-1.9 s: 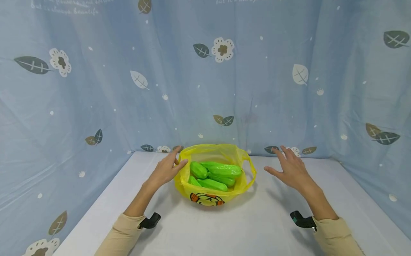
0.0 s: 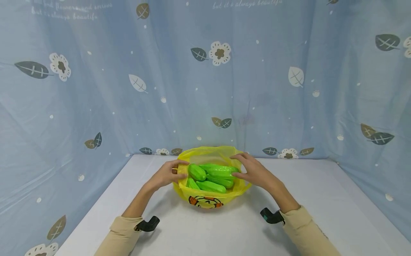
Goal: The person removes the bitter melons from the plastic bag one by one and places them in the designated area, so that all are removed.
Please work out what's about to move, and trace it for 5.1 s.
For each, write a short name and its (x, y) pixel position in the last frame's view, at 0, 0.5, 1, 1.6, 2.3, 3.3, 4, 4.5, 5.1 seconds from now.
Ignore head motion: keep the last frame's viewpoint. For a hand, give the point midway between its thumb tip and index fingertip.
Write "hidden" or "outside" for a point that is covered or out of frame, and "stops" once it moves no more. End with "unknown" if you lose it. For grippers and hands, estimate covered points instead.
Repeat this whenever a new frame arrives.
green bitter melon: (222, 172) (222, 172) (221, 172) (222, 171) (226, 172) (247, 165) (259, 159) (265, 156) (270, 157)
right hand: (230, 168) (223, 172) (222, 175) (223, 173) (224, 172) (248, 163) (260, 157) (268, 154) (272, 154)

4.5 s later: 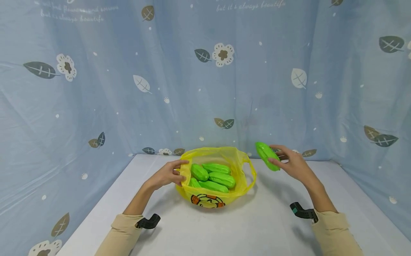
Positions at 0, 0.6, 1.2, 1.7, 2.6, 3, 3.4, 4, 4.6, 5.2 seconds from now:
green bitter melon: (268, 156) (272, 158) (272, 164) (273, 168) (271, 169) stops
right hand: (270, 155) (274, 155) (274, 160) (275, 164) (273, 166) (271, 167) (272, 166) (274, 163) (273, 160) (273, 160)

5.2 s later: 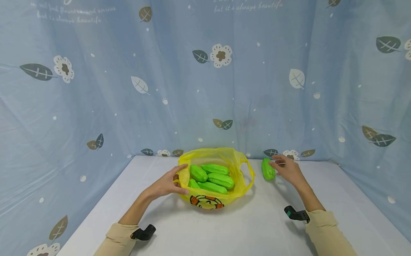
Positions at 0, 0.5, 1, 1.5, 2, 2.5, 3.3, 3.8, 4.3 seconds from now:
left hand: (186, 179) (187, 181) (189, 177) (191, 173) (190, 167) (186, 165) stops
right hand: (272, 160) (271, 161) (266, 158) (257, 155) (237, 150) (230, 154) (219, 163) (217, 169) (218, 173)

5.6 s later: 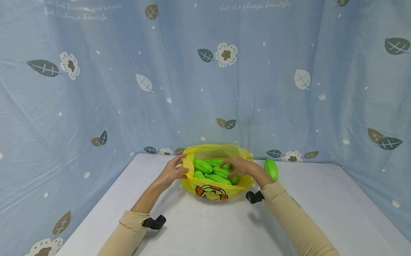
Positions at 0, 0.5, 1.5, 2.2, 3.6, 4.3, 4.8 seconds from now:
green bitter melon: (225, 174) (226, 172) (235, 166) (248, 165) (270, 162) (281, 161) (284, 164)
right hand: (222, 174) (224, 171) (234, 165) (249, 165) (272, 160) (282, 159) (286, 163)

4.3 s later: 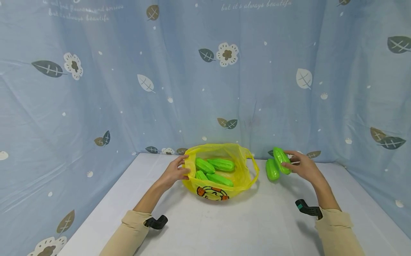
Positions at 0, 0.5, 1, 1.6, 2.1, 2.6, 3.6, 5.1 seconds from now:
green bitter melon: (282, 161) (286, 164) (286, 167) (285, 170) stops
right hand: (283, 158) (287, 162) (288, 166) (288, 168) (288, 168) (290, 168) (290, 164) (270, 157)

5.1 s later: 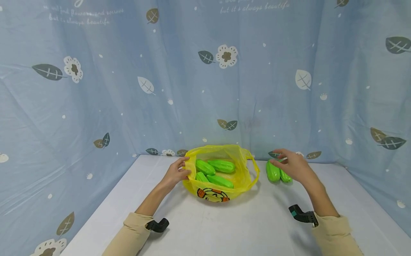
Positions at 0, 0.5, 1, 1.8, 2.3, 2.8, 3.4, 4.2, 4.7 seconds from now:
right hand: (270, 158) (262, 161) (254, 166) (240, 171) (229, 170) (224, 173) (221, 174) (216, 174) (215, 176)

